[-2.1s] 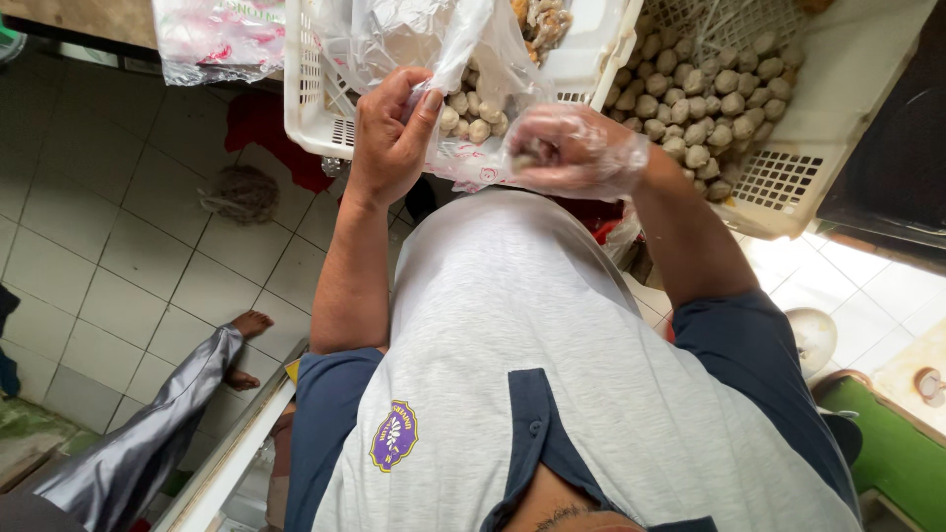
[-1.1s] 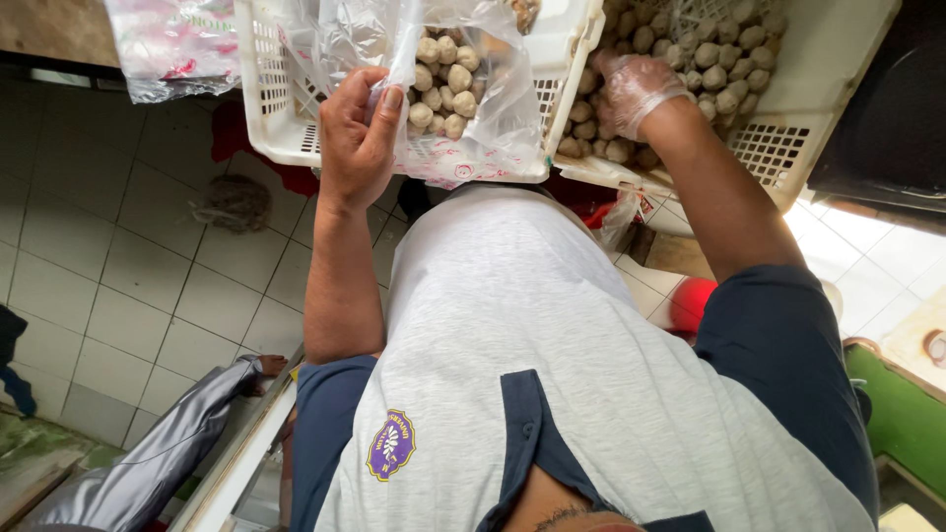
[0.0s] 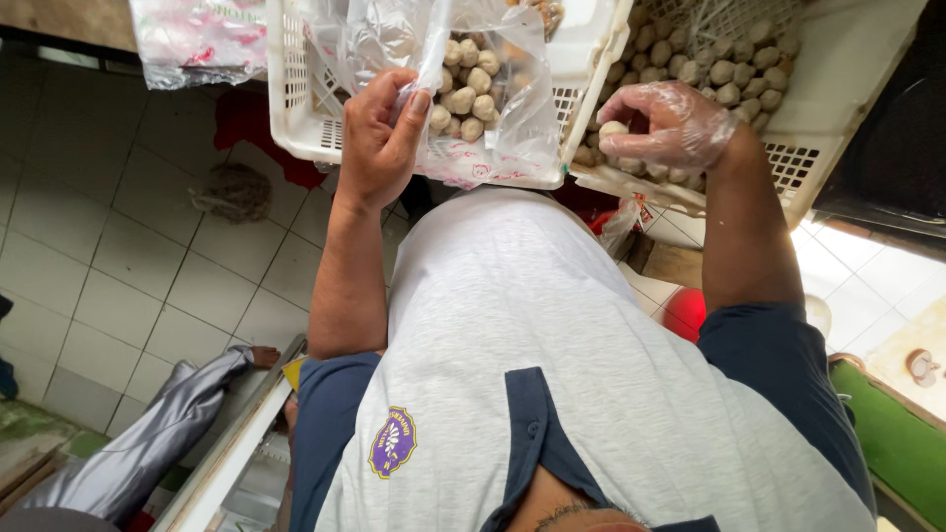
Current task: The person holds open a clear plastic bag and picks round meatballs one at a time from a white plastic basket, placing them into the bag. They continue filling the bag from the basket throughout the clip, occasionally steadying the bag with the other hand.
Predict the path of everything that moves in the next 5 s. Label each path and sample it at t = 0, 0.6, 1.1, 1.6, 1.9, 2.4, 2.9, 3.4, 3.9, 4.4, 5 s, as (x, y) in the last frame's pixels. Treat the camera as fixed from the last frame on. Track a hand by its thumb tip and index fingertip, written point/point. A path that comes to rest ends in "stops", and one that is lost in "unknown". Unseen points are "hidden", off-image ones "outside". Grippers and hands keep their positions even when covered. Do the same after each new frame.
clear plastic bag: (448, 86) (450, 83) (437, 81) (439, 79) (441, 80) (438, 76) (440, 78) (437, 83) (432, 80) (433, 81) (428, 92)
left hand: (424, 92)/(430, 91) (411, 95)/(416, 91) (404, 90)/(409, 87) (398, 94)/(405, 89) (403, 92)/(406, 84) (402, 95)/(408, 91) (392, 87)/(397, 87) (404, 69)/(409, 74) (408, 77)/(416, 78) (411, 79)/(416, 83) (395, 75)/(402, 79)
right hand: (602, 147)/(601, 123) (637, 22)/outside (586, 141)/(574, 120) (600, 42)/(602, 18) (597, 77)/(600, 59) (505, 123)/(499, 96) (657, 37)/(672, 25) (562, 138)/(554, 120) outside (632, 25)/outside (534, 72)/(522, 47)

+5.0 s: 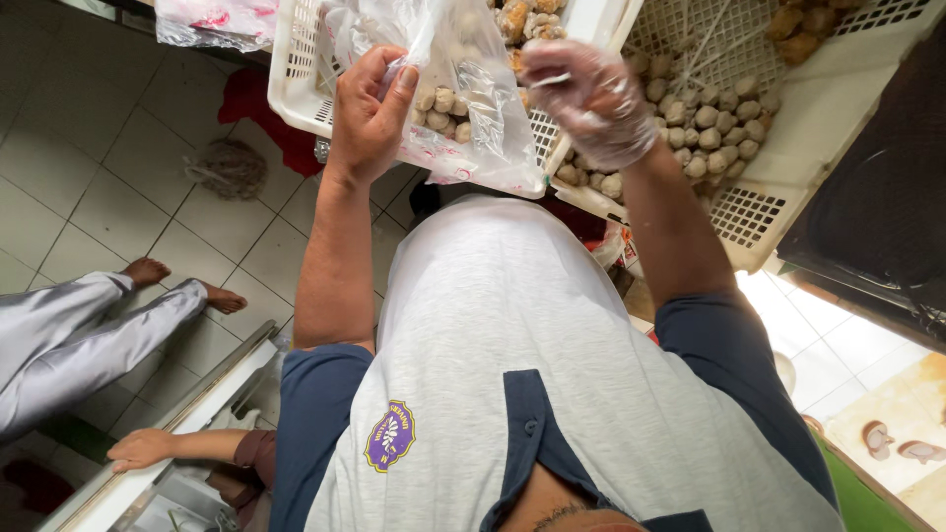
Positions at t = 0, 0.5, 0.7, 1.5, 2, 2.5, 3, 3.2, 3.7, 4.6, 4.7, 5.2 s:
clear plastic bag: (440, 89) (455, 82) (446, 83) (446, 72) (462, 79) (456, 77) (448, 73) (452, 78) (459, 77) stops
left hand: (413, 67)/(418, 73) (407, 71)/(414, 75) (412, 72)/(418, 74) (430, 66)/(435, 81) (425, 76)/(436, 77) (424, 73)/(434, 72) (417, 68)/(429, 65) (415, 72)/(426, 70) (417, 77)/(427, 77) (413, 82)/(422, 78) (410, 84)/(419, 80) (391, 88)/(396, 83)
right hand: (541, 88)/(533, 64) (651, 78)/(661, 54) (649, 63)/(651, 42) (519, 106)/(519, 30) (658, 80)/(661, 73) (665, 85)/(668, 64) (458, 87)/(447, 47) (536, 73)/(533, 59) (636, 77)/(621, 35) (538, 106)/(532, 89) (625, 64)/(625, 63) (747, 92)/(751, 86)

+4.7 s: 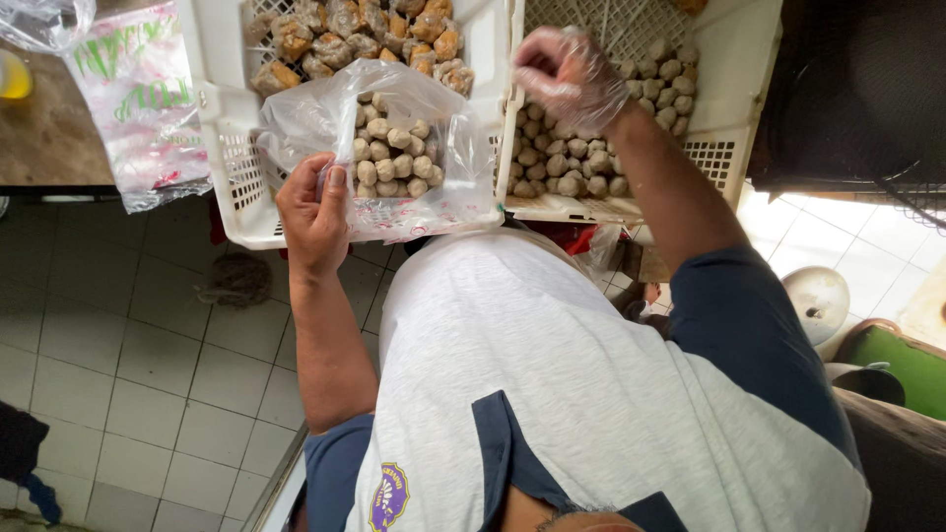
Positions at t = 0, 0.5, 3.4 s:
left hand: (338, 170)/(346, 163) (323, 180)/(328, 174) (332, 176)/(335, 167)
right hand: (523, 78)/(524, 76) (655, 50)/(657, 43) outside

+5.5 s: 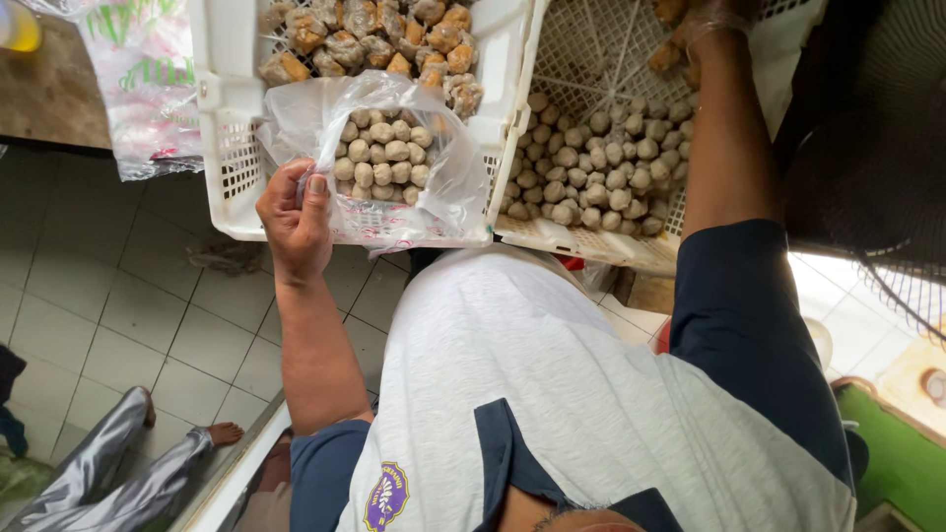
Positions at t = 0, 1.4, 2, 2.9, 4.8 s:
left hand: (319, 177)/(323, 168) (329, 171)/(336, 163) (313, 165)/(319, 158) (335, 145)/(347, 143) (322, 167)/(331, 159)
right hand: outside (606, 176)/(600, 161) (509, 118)/(508, 95) (552, 146)/(554, 124) unknown

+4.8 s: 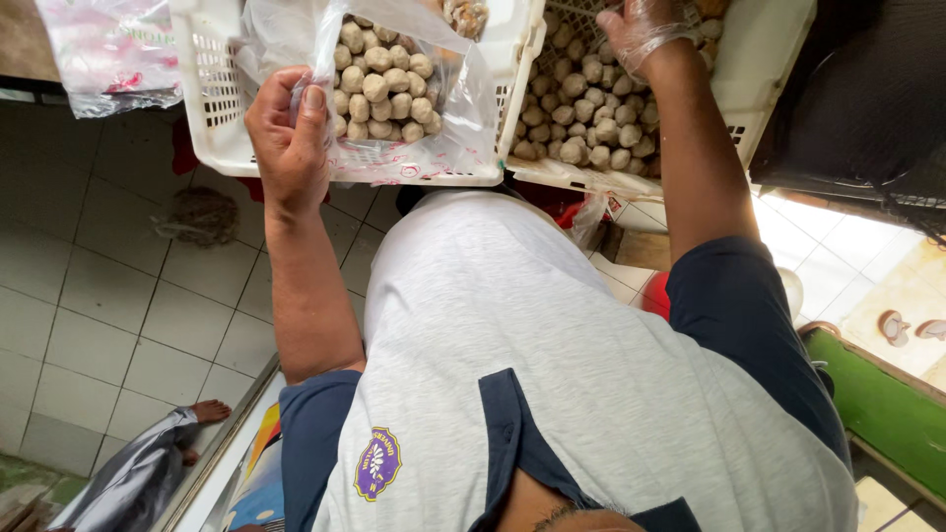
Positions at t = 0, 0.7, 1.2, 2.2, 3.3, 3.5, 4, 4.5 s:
round grey meatball: hidden hidden hidden hidden (588, 7) (619, 41) (571, 46) hidden
left hand: (316, 90)/(325, 83) (322, 79)/(331, 69) (320, 85)/(331, 77) (322, 90)/(333, 79) (340, 68)/(347, 57) (342, 62)/(351, 54) (336, 70)/(334, 44) (330, 93)/(327, 69)

